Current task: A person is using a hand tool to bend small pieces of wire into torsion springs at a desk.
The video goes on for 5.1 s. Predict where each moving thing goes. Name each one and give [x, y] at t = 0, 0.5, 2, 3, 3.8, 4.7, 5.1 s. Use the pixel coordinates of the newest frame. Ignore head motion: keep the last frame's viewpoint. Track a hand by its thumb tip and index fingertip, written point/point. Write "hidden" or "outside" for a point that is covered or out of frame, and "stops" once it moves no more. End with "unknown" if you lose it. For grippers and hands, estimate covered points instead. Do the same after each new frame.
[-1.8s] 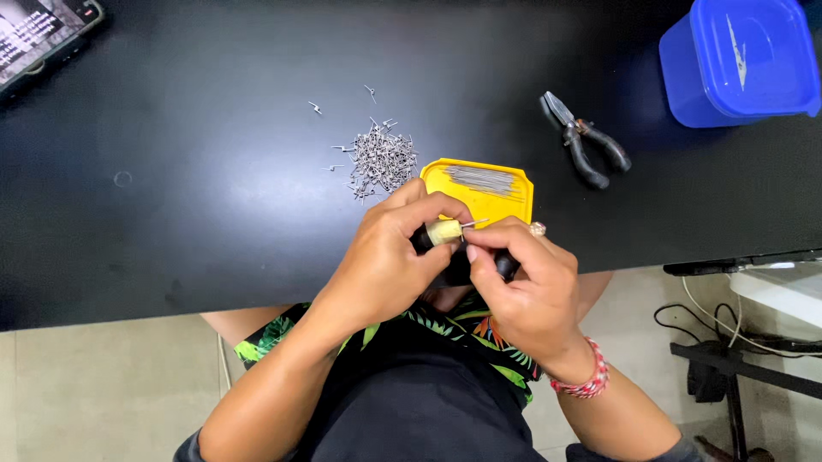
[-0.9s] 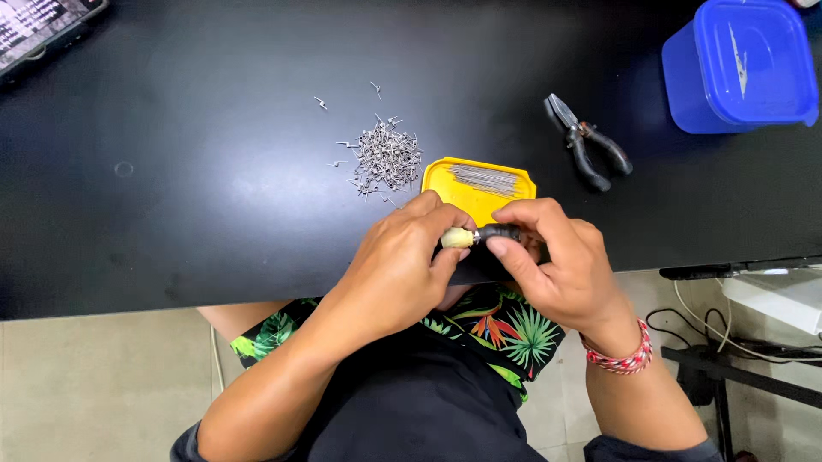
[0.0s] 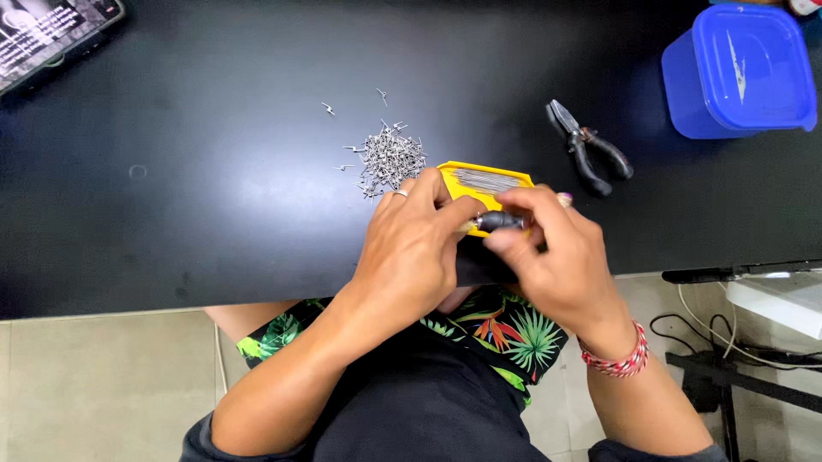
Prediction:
mandrel tool with yellow-taped black handle: [462, 226] [463, 222] [628, 186] [616, 189] [615, 189] [605, 193] [605, 193]
left hand: [457, 226]/[480, 216] [457, 222]/[484, 205] outside [101, 10]/outside outside [133, 80]/[29, 2] [132, 79]/[26, 10]
right hand: [513, 215]/[498, 215] [492, 238]/[506, 199] [589, 188]/[592, 182] [577, 192]/[582, 185] [575, 191]/[582, 185] [567, 196]/[575, 187] [567, 197]/[576, 188]

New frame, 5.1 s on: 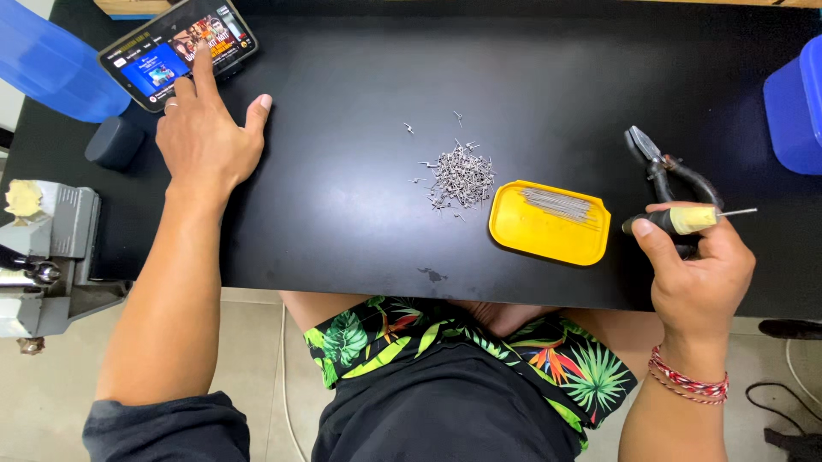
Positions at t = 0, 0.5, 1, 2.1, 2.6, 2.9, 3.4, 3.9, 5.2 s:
mandrel tool with yellow-taped black handle: [688, 219] [671, 222] [495, 212] [485, 210] [490, 216] [513, 229] [509, 236] [524, 259] [502, 245]
short black winding tool: hidden [673, 255] [616, 245] hidden [596, 222] [611, 235] [592, 268] [604, 284] [581, 245]
thin steel wire piece: hidden hidden hidden hidden hidden hidden [551, 252] [545, 272] [528, 246]
left hand: [262, 97]/[201, 46] [414, 209]/[418, 185] [500, 209]/[514, 204] [499, 216]/[508, 201] [507, 234]/[500, 194] [512, 241]/[528, 217] [539, 249]/[535, 242] [523, 266]/[548, 253] [510, 256]/[522, 239]
right hand: [644, 221]/[656, 212] [634, 221]/[648, 215] [559, 238]/[569, 217] [567, 208]/[572, 213] [575, 205]/[580, 210] [582, 225]/[586, 230] [554, 254]/[559, 253] [559, 269]/[565, 271] [572, 259]/[577, 238]

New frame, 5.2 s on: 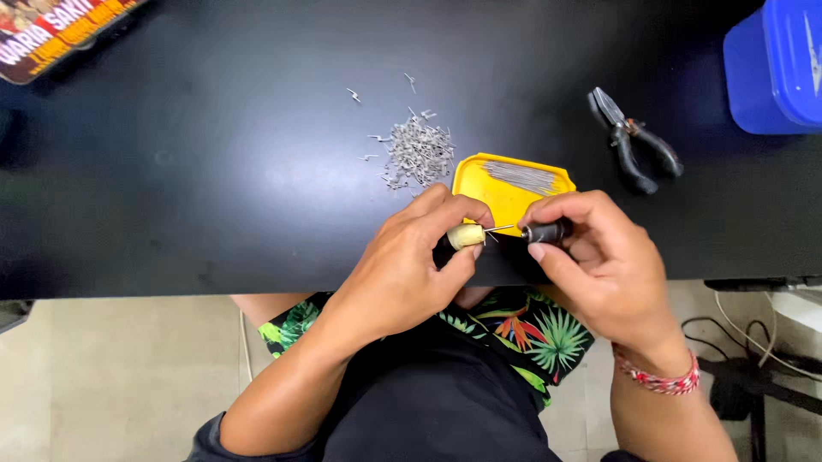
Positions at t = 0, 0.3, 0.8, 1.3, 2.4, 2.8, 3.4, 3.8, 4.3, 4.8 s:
mandrel tool with yellow-taped black handle: [464, 236] [481, 242] [482, 246] [488, 245] [485, 232] [450, 176] [419, 173] [467, 204] [493, 236] [482, 236]
short black winding tool: [547, 231] [540, 239] [527, 245] [525, 244] [535, 232] [622, 193] [565, 201] [579, 210] [568, 237] [555, 269]
thin steel wire piece: [492, 236] [507, 245] [505, 264] [500, 260] [508, 232] hidden hidden hidden hidden hidden
thin steel wire piece: hidden hidden hidden hidden hidden hidden hidden hidden [524, 249] [508, 237]
left hand: [472, 249]/[485, 229] [483, 254]/[501, 236] [482, 262]/[494, 243] [474, 251]/[505, 234] [473, 245]/[492, 217] [469, 202]/[466, 171] [429, 181]/[426, 172] [474, 224]/[473, 189] [490, 249]/[520, 227] [505, 257]/[497, 224]
right hand: [538, 246]/[542, 224] [528, 247]/[528, 234] [525, 264]/[534, 237] [511, 268]/[537, 232] [525, 241]/[534, 230] [592, 193]/[602, 182] [549, 184]/[547, 185] [553, 189]/[551, 194] [538, 242]/[543, 255] [515, 243]/[511, 242]

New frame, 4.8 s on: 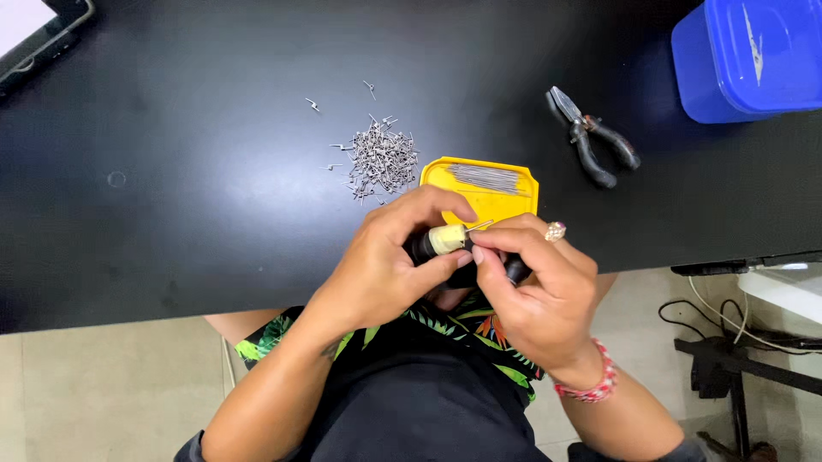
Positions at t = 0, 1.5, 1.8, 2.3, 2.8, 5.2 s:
mandrel tool with yellow-taped black handle: [443, 240] [461, 242] [460, 243] [458, 231] [398, 186] [623, 198]
short black winding tool: [515, 268] [496, 239] [498, 238] [492, 226] [558, 198] hidden
left hand: [468, 259]/[456, 227] [452, 259]/[476, 225] [456, 252]/[480, 223] [459, 257]/[476, 216] [414, 205]/[396, 185] unknown
right hand: [476, 245]/[471, 244] [496, 242]/[493, 218] [513, 216]/[509, 274] [498, 229]/[509, 243] [542, 214]/[550, 186] [580, 207]/[584, 198]

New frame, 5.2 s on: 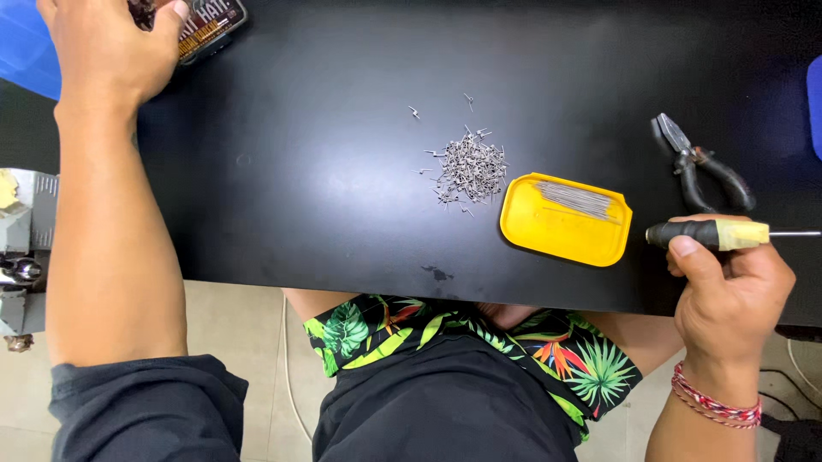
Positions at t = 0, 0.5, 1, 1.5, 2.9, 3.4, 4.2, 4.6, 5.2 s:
mandrel tool with yellow-taped black handle: [735, 234] [708, 227] [512, 197] [509, 209] [517, 242] [510, 244] [526, 267] [518, 259] [516, 255]
short black winding tool: hidden [705, 266] [675, 224] [628, 219] [600, 288] [610, 286] [596, 295] [589, 300] [588, 253]
thin steel wire piece: hidden hidden hidden hidden [549, 252] [551, 254] [556, 284] [540, 268] [539, 259]
right hand: [681, 236]/[686, 228] [656, 232]/[665, 232] [617, 209]/[614, 204] [598, 200]/[599, 204] [559, 258]/[552, 258] [572, 261]/[570, 262] [564, 281]/[558, 283] [553, 269]/[549, 266] [586, 262]/[586, 246]

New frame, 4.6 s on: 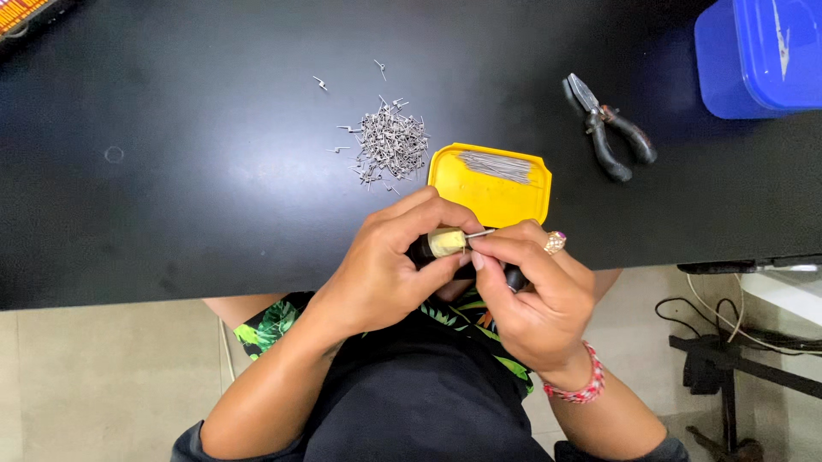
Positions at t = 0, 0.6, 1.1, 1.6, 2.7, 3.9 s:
mandrel tool with yellow-taped black handle: [443, 243] [441, 238] [445, 244] [454, 250] [466, 244] [361, 165]
short black winding tool: [515, 277] [511, 229] [517, 240] [499, 250] [502, 241] [568, 197]
thin steel wire piece: [465, 250] [464, 240] [470, 249] [474, 276] [479, 241] hidden
left hand: [468, 259]/[470, 233] [446, 250]/[458, 233] [448, 257]/[460, 245] [461, 268]/[471, 248] [455, 252]/[485, 231] [402, 184]/[370, 164]
right hand: [478, 250]/[473, 247] [510, 239]/[508, 222] [517, 244]/[509, 247] [497, 262]/[501, 248] [500, 260]/[507, 226] [539, 182]/[535, 176]

